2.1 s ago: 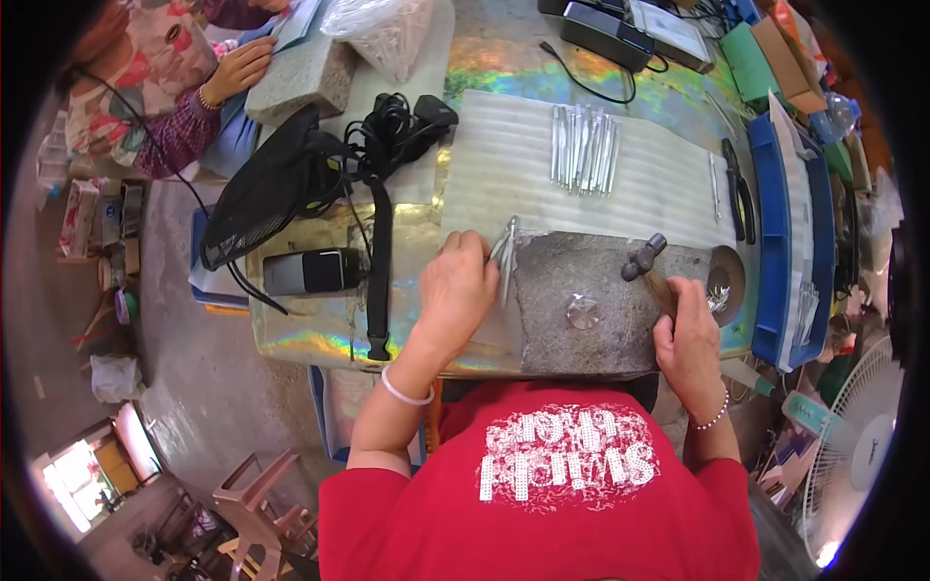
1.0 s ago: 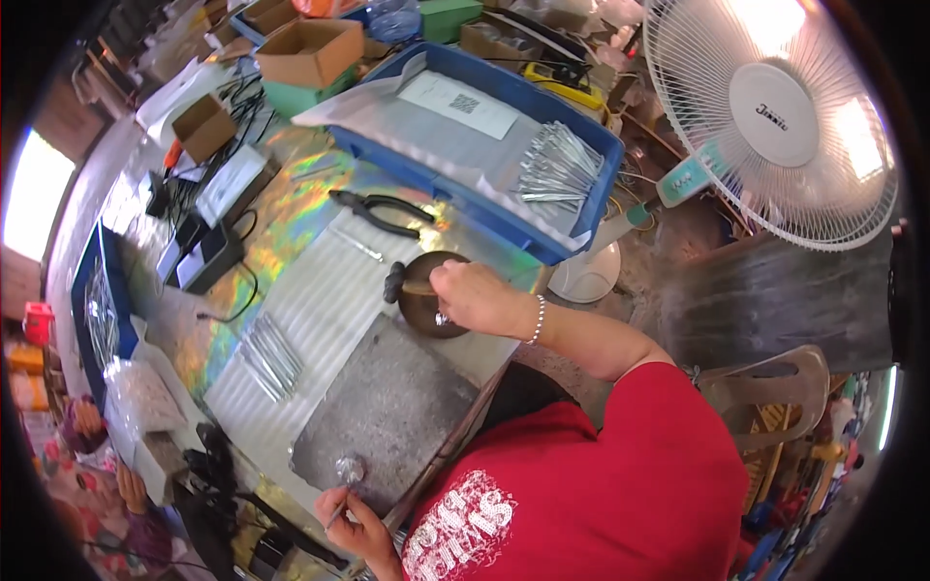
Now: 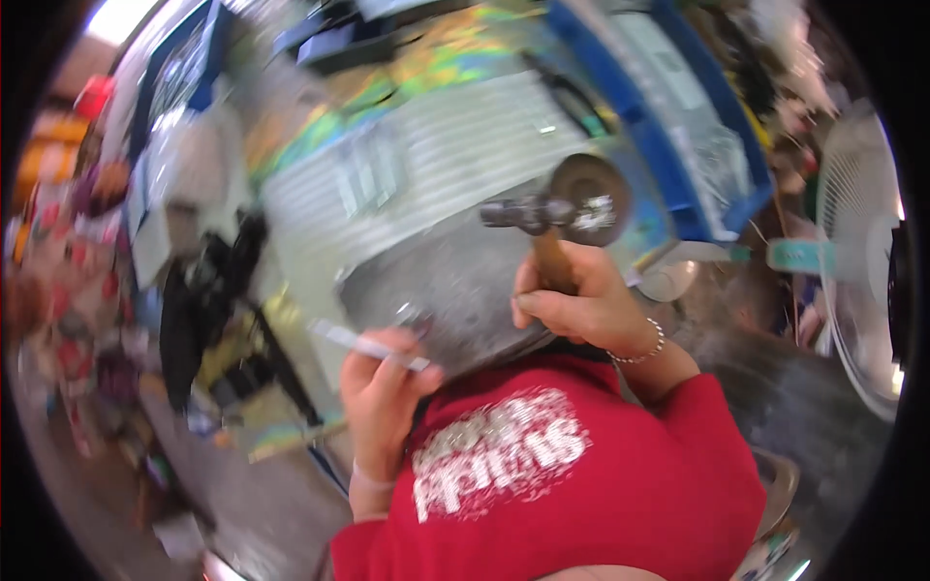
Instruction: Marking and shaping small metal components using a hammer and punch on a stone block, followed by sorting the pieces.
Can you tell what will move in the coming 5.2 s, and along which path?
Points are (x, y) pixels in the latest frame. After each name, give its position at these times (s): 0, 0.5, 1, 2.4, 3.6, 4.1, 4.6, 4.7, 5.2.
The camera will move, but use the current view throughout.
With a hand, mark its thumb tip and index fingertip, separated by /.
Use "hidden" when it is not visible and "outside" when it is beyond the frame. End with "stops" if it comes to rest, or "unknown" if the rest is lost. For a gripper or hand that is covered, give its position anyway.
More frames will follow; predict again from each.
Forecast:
ball-peen hammer with wooden handle: (549, 250) (388, 338) (400, 329) (416, 310) (441, 306) (422, 315) (316, 434) (311, 425) (341, 459)
slim silver metal rod tool: (371, 346) (395, 348) (395, 344) (349, 350) (358, 341) (419, 369) (430, 350) (432, 346) (427, 341)
left hand: (395, 353)/(399, 344) (389, 349)/(405, 339) (387, 343)/(403, 335) (385, 340)/(383, 335) (392, 331)/(395, 328) (405, 349)/(409, 330) (423, 353)/(420, 335) (413, 347)/(416, 334) (413, 342)/(415, 332)
right hand: (525, 299)/(526, 293) (426, 353)/(436, 341) (425, 346)/(434, 328) (452, 326)/(445, 284) (471, 324)/(465, 289) (459, 340)/(445, 299) (432, 394)/(393, 370) (457, 390)/(416, 350) (525, 398)/(453, 374)

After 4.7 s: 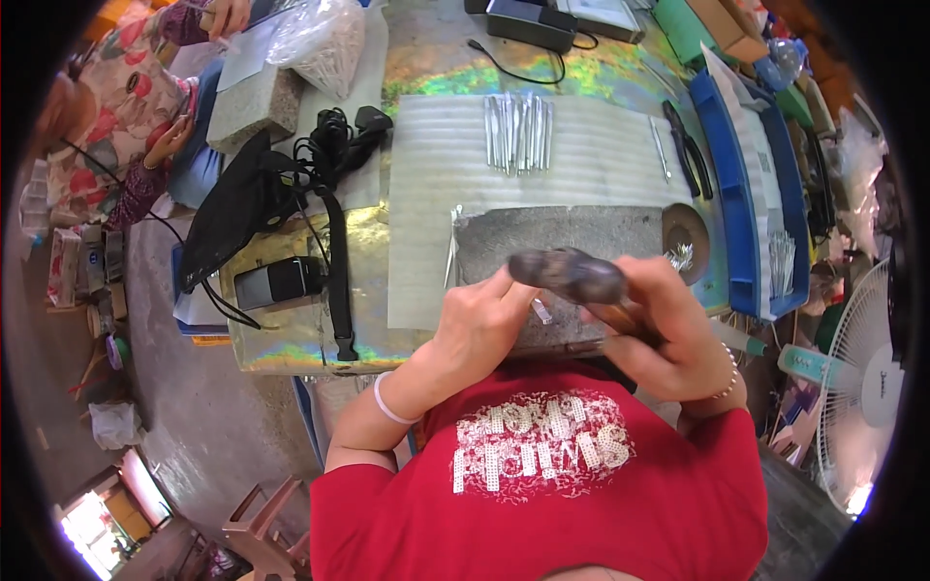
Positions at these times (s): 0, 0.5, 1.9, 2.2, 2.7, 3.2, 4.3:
ball-peen hammer with wooden handle: (599, 298) (626, 337) (741, 431) (666, 341) (604, 254) stops
slim silver metal rod tool: (539, 308) (539, 301) (541, 300) (540, 298) (456, 242) (464, 232) (555, 292)
slim silver metal rod tool: (660, 148) (660, 148) (660, 148) (660, 148) (660, 148) (654, 130) (578, 276)
left hand: (516, 303)/(530, 291) (520, 298)/(534, 288) (522, 297)/(532, 290) (520, 293)/(530, 286) (473, 246)/(499, 254) (479, 235)/(484, 210) (539, 314)/(538, 292)
right hand: (603, 342)/(597, 290) (649, 367)/(646, 315) (655, 385)/(661, 334) (667, 370)/(674, 312) (622, 282)/(620, 242) (655, 142)/(662, 127) (559, 303)/(564, 285)

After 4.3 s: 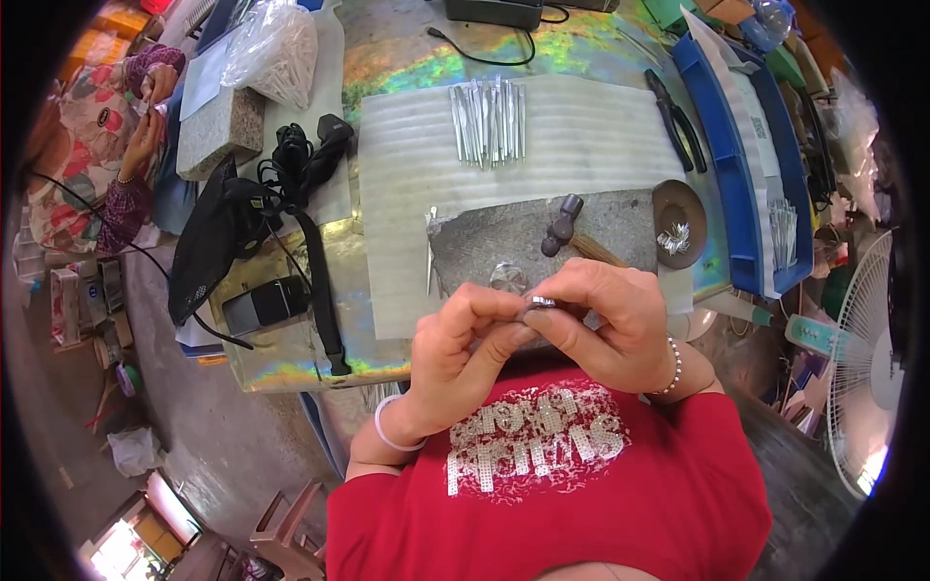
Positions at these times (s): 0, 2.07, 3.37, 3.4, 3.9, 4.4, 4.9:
ball-peen hammer with wooden handle: (589, 248) (589, 248) (589, 248) (589, 248) (593, 251) (599, 264) (599, 274)
slim silver metal rod tool: (535, 302) (560, 370) (487, 301) (476, 301) (436, 279) (462, 287) (461, 286)
slim silver metal rod tool: (548, 302) (567, 347) (645, 144) (640, 140) (625, 131) stops
left hand: (520, 327)/(516, 305) (578, 356)/(562, 349) (506, 339)/(499, 291) (499, 336)/(494, 290) (466, 297)/(459, 277) (487, 289)/(481, 279) (489, 287)/(481, 281)
right hand: (537, 320)/(541, 301) (587, 287)/(583, 302) (623, 89)/(627, 101) (617, 86)/(624, 96) (611, 261)/(612, 219) (615, 288)/(611, 255) (613, 295)/(606, 263)

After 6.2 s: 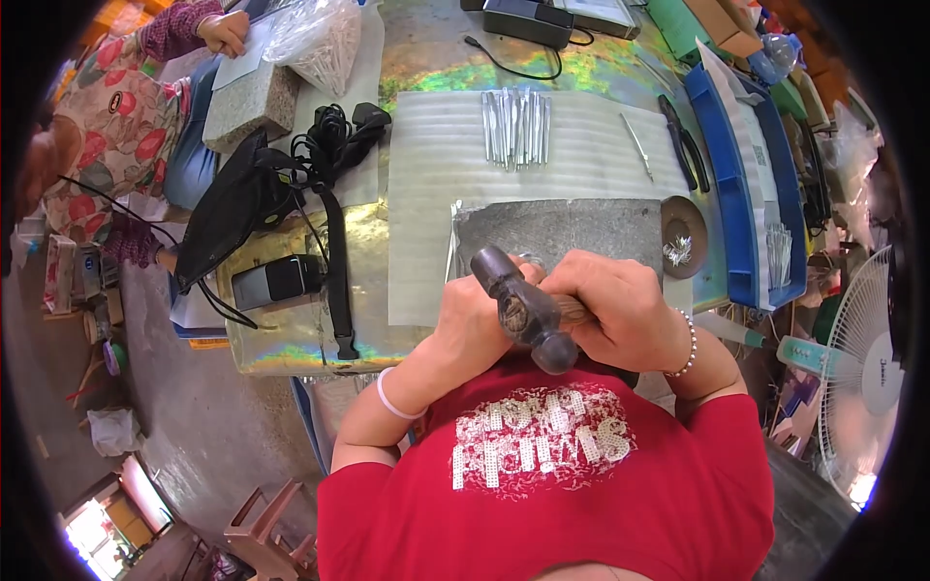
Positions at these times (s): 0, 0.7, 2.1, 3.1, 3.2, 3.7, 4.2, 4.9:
ball-peen hammer with wooden handle: (555, 309) (622, 319) (657, 305) (624, 231) stops
slim silver metal rod tool: (533, 304) (536, 295) (533, 284) (509, 244) (510, 246) (527, 264) (568, 306) (576, 311)
slim silver metal rod tool: (636, 145) (636, 145) (636, 145) (636, 145) (640, 142) (659, 136) (612, 309) (594, 306)
left hand: (531, 304)/(538, 283) (526, 287)/(536, 280) (527, 285)/(533, 278) (536, 263)/(523, 226) (539, 267)/(522, 226) (558, 298)/(541, 239) (564, 327)/(565, 314) (564, 333)/(564, 312)
right hand: (551, 318)/(543, 298) (645, 358)/(633, 302) (662, 342)/(663, 279) (644, 137)/(651, 120) (639, 133)/(642, 117) (661, 130)/(662, 121) (611, 298)/(604, 282) (581, 319)/(584, 301)

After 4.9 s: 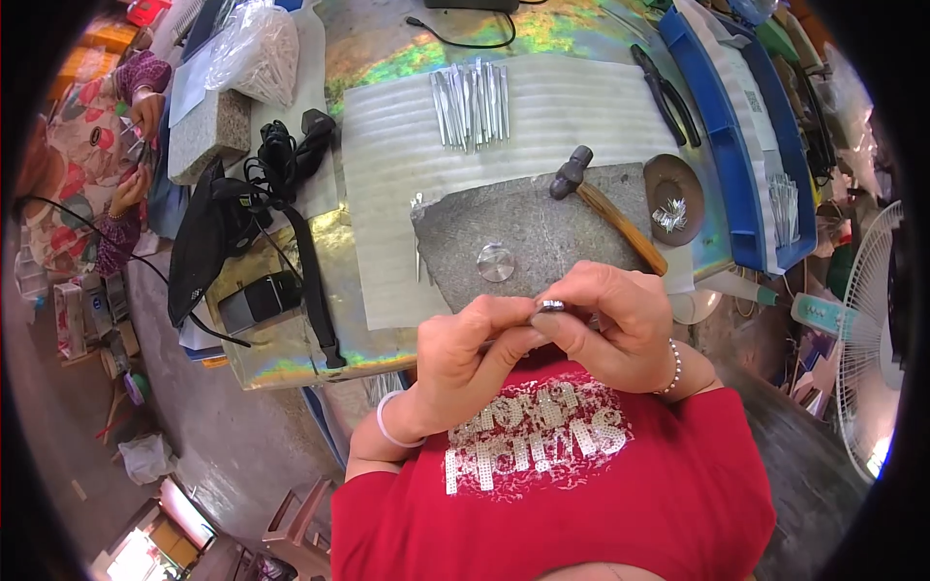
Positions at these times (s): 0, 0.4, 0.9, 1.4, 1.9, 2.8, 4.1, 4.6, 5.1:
slim silver metal rod tool: (545, 306) (527, 353) (532, 326) (539, 339) (569, 350) (550, 331) (499, 337) (484, 351) (486, 345)
slim silver metal rod tool: (557, 306) (535, 345) (530, 323) (541, 337) (578, 344) (560, 326) (619, 98) stops
left hand: (534, 332)/(531, 310) (539, 325)/(529, 317) (551, 294)/(532, 296) (572, 316)/(540, 315) (604, 326)/(567, 325) (576, 306)/(547, 309) (497, 365)/(496, 353) (483, 357)/(488, 351) (482, 344)/(501, 337)
right hand: (545, 320)/(546, 301) (539, 298)/(553, 299) (540, 249)/(553, 263) (562, 266)/(571, 278) (597, 268)/(600, 284) (572, 256)/(580, 272) (496, 333)/(494, 328) (481, 311)/(474, 314) (481, 302)/(473, 304)

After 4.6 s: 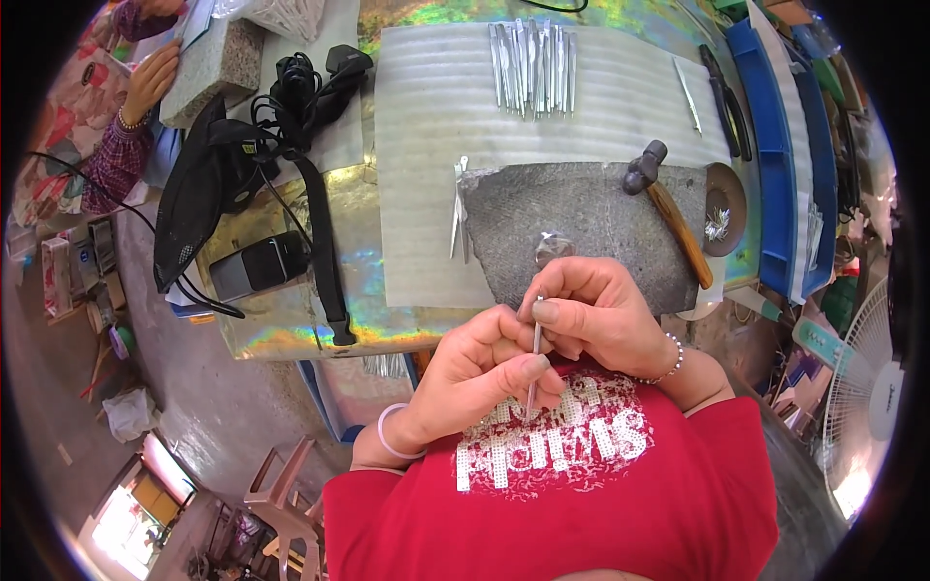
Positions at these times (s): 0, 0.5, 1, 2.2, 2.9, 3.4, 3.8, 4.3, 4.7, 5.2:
slim silver metal rod tool: (535, 353) (539, 347) (539, 342) (539, 336) (553, 335) (564, 337) (573, 342) (563, 381) (561, 398) (565, 404)
black pliers: (725, 102) (725, 102) (725, 102) (725, 102) (717, 89) (787, 144) (733, 262) (619, 332) (608, 341) (612, 350)
left hand: (533, 360)/(535, 351) (534, 346)/(551, 337) (542, 352)/(539, 342) (544, 340)/(546, 266) (560, 348)/(552, 263) (575, 358)/(568, 271) (582, 367)/(579, 292) (566, 390)/(581, 330) (569, 405)/(584, 354) (576, 405)/(591, 362)
right hand: (538, 309)/(528, 310) (541, 300)/(530, 300) (541, 296)/(526, 291) (712, 110)/(723, 85) (710, 106)/(731, 100) (809, 177)/(780, 181) (721, 321)/(710, 313) (616, 393)/(627, 379) (606, 405)/(618, 391) (607, 407)/(617, 393)

